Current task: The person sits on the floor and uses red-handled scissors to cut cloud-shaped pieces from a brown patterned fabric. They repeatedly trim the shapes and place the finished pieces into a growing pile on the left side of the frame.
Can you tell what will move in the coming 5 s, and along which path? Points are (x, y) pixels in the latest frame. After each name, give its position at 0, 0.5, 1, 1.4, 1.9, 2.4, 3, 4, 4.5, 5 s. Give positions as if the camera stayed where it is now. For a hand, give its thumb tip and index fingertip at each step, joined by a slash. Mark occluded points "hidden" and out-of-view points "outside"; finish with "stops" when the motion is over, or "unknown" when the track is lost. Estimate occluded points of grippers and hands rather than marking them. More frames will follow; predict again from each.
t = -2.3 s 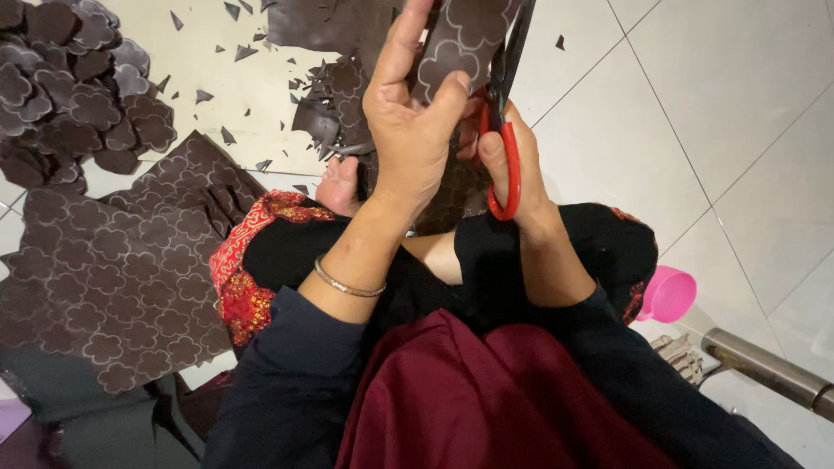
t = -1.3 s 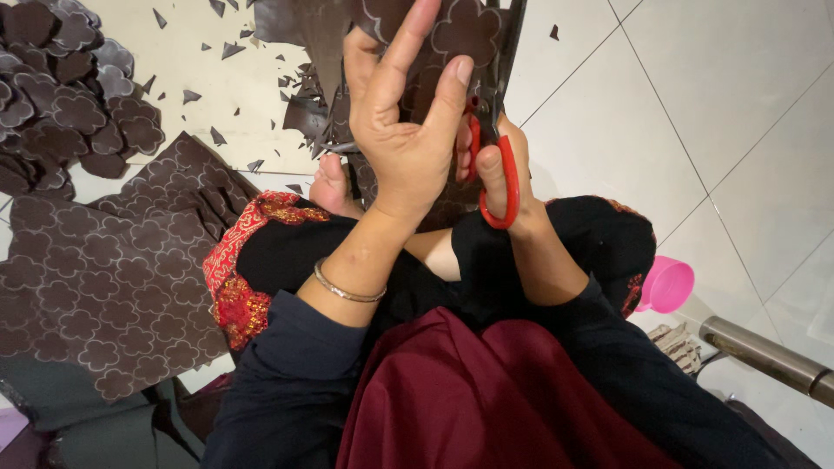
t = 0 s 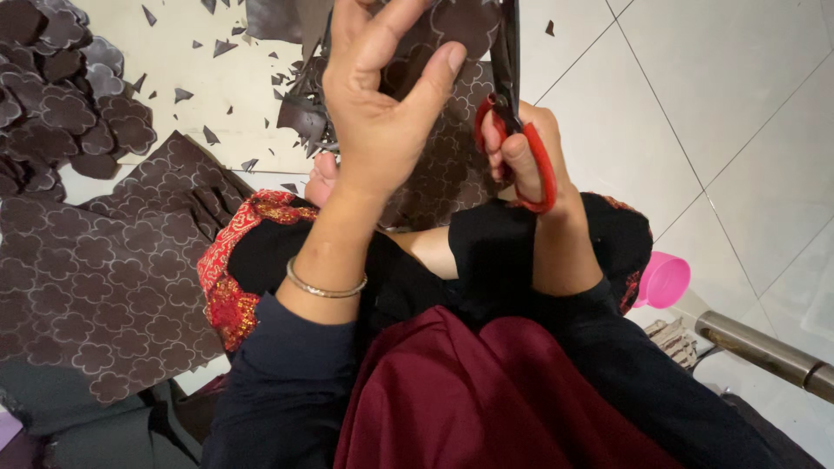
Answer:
red-handled scissors: (509, 115) (520, 119) (531, 109) (529, 117) (525, 125) (527, 127) (531, 131) (527, 129) (531, 138) (512, 116)
brown patterned fabric piece: (450, 33) (444, 34) (436, 35) (445, 44) (445, 52) (446, 55) (447, 66) (451, 65) (447, 93) (463, 40)
left hand: (457, 51)/(433, 0) (444, 54)/(426, 11) (437, 50)/(420, 6) (442, 75)/(425, 25) (441, 77)/(424, 37) (443, 80)/(440, 22) (446, 97)/(459, 18) (453, 91)/(450, 32) (435, 120)/(477, 45) (380, 31)/outside
right hand: (519, 145)/(496, 150) (533, 152)/(516, 158) (546, 156)/(498, 137) (538, 169)/(504, 141) (531, 177)/(505, 152) (543, 174)/(518, 159) (554, 181)/(527, 162) (561, 177)/(522, 167) (568, 185)/(546, 174) (514, 154)/(499, 147)

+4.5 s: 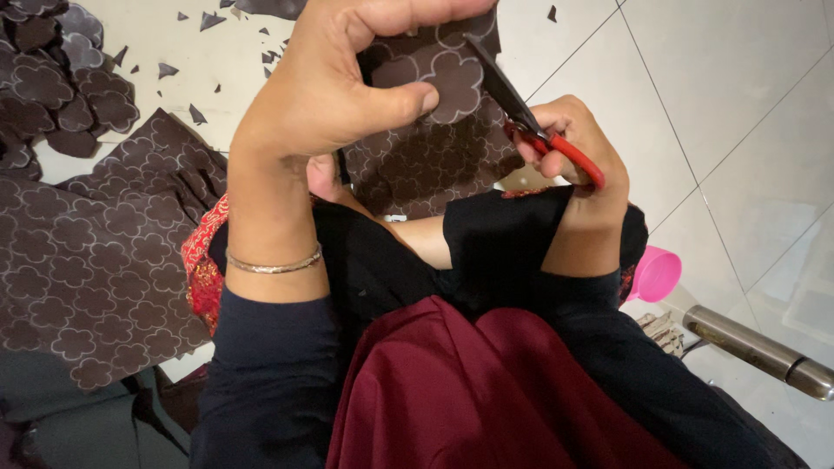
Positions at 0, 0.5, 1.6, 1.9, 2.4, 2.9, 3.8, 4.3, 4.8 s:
red-handled scissors: (526, 122) (507, 99) (470, 104) (470, 106) (475, 107) stops
brown patterned fabric piece: (438, 68) (455, 9) outside outside (402, 0) (413, 5) (418, 15) (417, 12) (420, 6)
left hand: (425, 97)/(470, 15) outside outside outside/(425, 5) outside (449, 10)/(433, 3) outside (438, 7)/outside (440, 13)/outside
right hand: (563, 171)/(541, 161) (509, 138)/(493, 133) (474, 143)/(464, 143) (476, 139)/(458, 144) (481, 143)/(473, 149) (490, 146)/(478, 153) (494, 142)/(477, 153) (493, 144)/(472, 154) (492, 134)/(476, 155)

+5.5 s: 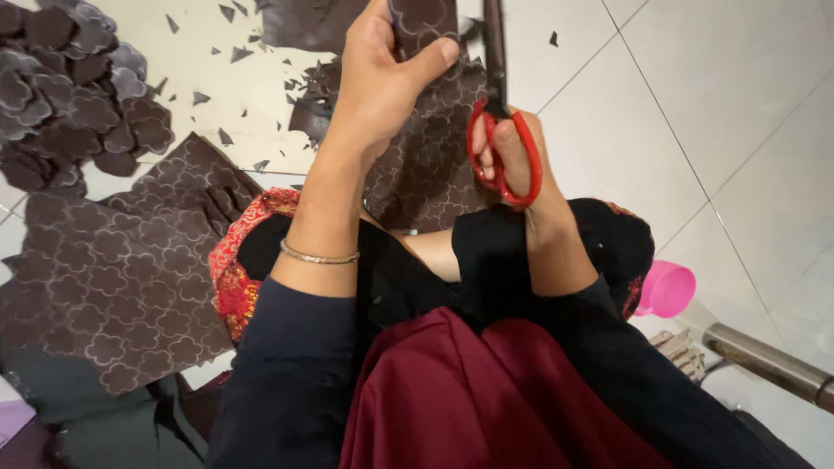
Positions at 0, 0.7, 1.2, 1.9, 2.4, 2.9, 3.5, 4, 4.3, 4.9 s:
red-handled scissors: (496, 107) (480, 122) (476, 128) (478, 130) (500, 126) (502, 125) (505, 126) (505, 126) (495, 127) (493, 127)
brown patterned fabric piece: (425, 23) (392, 5) (390, 14) (390, 17) (412, 18) (452, 22) (453, 19) (458, 23) stops
left hand: (449, 48)/(440, 4) (411, 3)/outside (421, 7)/(411, 6) (419, 11)/(407, 15) (405, 0)/(411, 12) (409, 1)/(407, 15) (427, 19)/(417, 15) outside/(409, 24) outside/(414, 13) (416, 4)/(391, 49)
right hand: (508, 122)/(481, 152) (459, 147)/(466, 141) (454, 148)/(467, 152) (467, 149)/(477, 163) (484, 156)/(489, 141) (484, 154)/(492, 143) (485, 154)/(492, 144) (491, 158)/(490, 144) (480, 160)/(482, 143) (476, 154)/(475, 145)

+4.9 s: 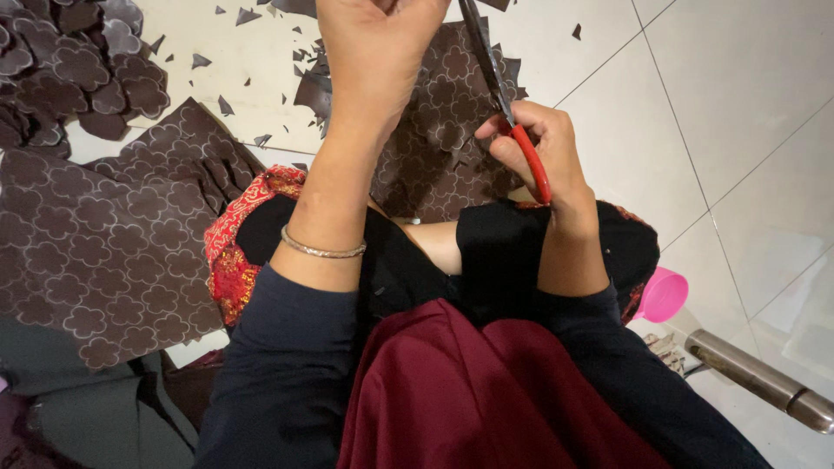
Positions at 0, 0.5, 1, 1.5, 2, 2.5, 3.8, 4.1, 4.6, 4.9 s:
red-handled scissors: (508, 117) (504, 119) (498, 121) (496, 123) (492, 122) (507, 108) (570, 94) (554, 92) (550, 91) (521, 106)
brown patterned fabric piece: (490, 4) (494, 11) (495, 16) (495, 20) (490, 24) hidden (518, 60) (503, 51) (483, 35) (469, 20)
left hand: outside/(408, 23) outside/(424, 18) outside/(422, 24) outside/(427, 20) (450, 0)/(432, 22) outside/(427, 5) (515, 69)/(514, 64) (485, 45)/(500, 40) (462, 10)/outside (456, 12)/outside
right hand: (489, 145)/(487, 134) (486, 146)/(483, 138) (485, 146)/(480, 149) (484, 145)/(486, 156) (485, 138)/(488, 160) (492, 125)/(482, 125) (525, 99)/(538, 89) (531, 105)/(519, 89) (514, 104)/(515, 87) (501, 124)/(491, 109)

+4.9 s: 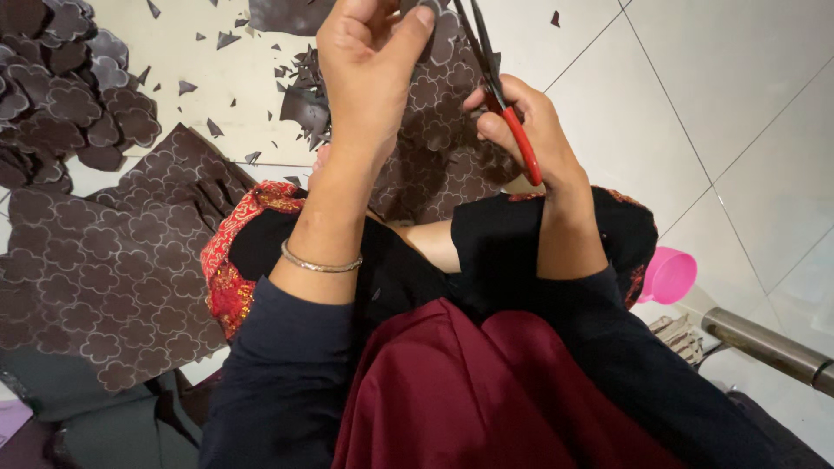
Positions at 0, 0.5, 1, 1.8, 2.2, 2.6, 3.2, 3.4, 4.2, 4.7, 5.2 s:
red-handled scissors: (499, 99) (496, 107) (504, 112) (500, 114) (498, 120) (499, 122) (500, 121) (500, 121) (492, 99) (503, 104) (503, 104)
brown patterned fabric piece: (435, 21) (458, 37) (471, 51) (479, 62) (481, 68) (482, 67) (479, 70) (479, 70) (470, 47) stops
left hand: (421, 14)/outside (459, 42)/(446, 9) (459, 62)/(435, 46) (474, 71)/(456, 14) (474, 74)/(457, 30) (470, 76)/(454, 24) (464, 81)/(460, 18) (464, 76)/(455, 34) (472, 43)/(462, 61) (475, 50)/(467, 66) (472, 49)/(466, 56)
right hand: (480, 119)/(471, 105) (485, 133)/(467, 115) (501, 140)/(473, 123) (505, 150)/(481, 137) (518, 155)/(478, 145) (515, 155)/(487, 147) (520, 156)/(495, 156) (519, 154)/(495, 156) (510, 133)/(473, 122) (518, 137)/(493, 134) (516, 137)/(491, 135)

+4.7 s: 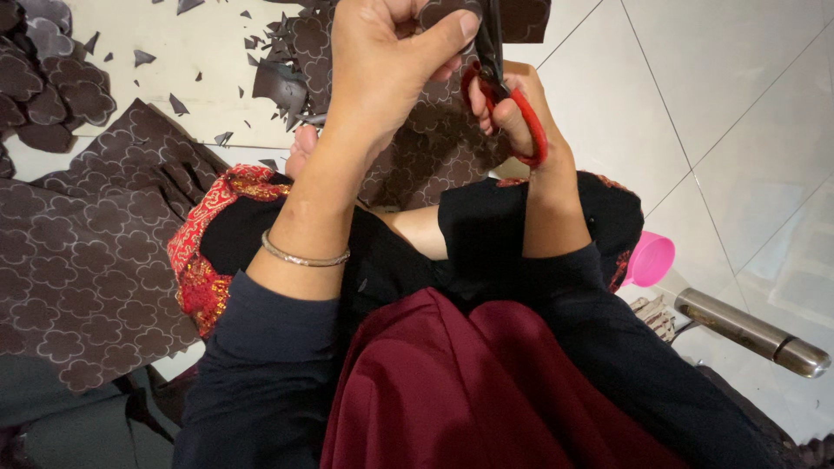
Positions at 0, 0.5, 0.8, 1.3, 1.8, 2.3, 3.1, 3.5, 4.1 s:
red-handled scissors: (494, 81) (494, 81) (495, 86) (480, 74) (481, 77) (483, 80) (480, 80) (479, 82) (467, 80)
brown patterned fabric piece: (461, 18) (459, 16) (452, 24) (443, 11) (438, 10) (431, 10) (424, 10) stops
left hand: (467, 19)/(458, 37) (464, 18)/(457, 25) (457, 28)/(439, 36) (467, 1)/(458, 16) outside/(448, 8) outside/(442, 7) outside/(440, 1) outside/(448, 4) outside/(448, 5)
right hand: (511, 117)/(482, 114) (508, 116)/(480, 115) (515, 124)/(484, 116) (483, 96)/(464, 105) (502, 117)/(468, 113) (506, 120)/(472, 120) (509, 115)/(469, 123) (504, 112)/(468, 128) (481, 105)/(457, 123)

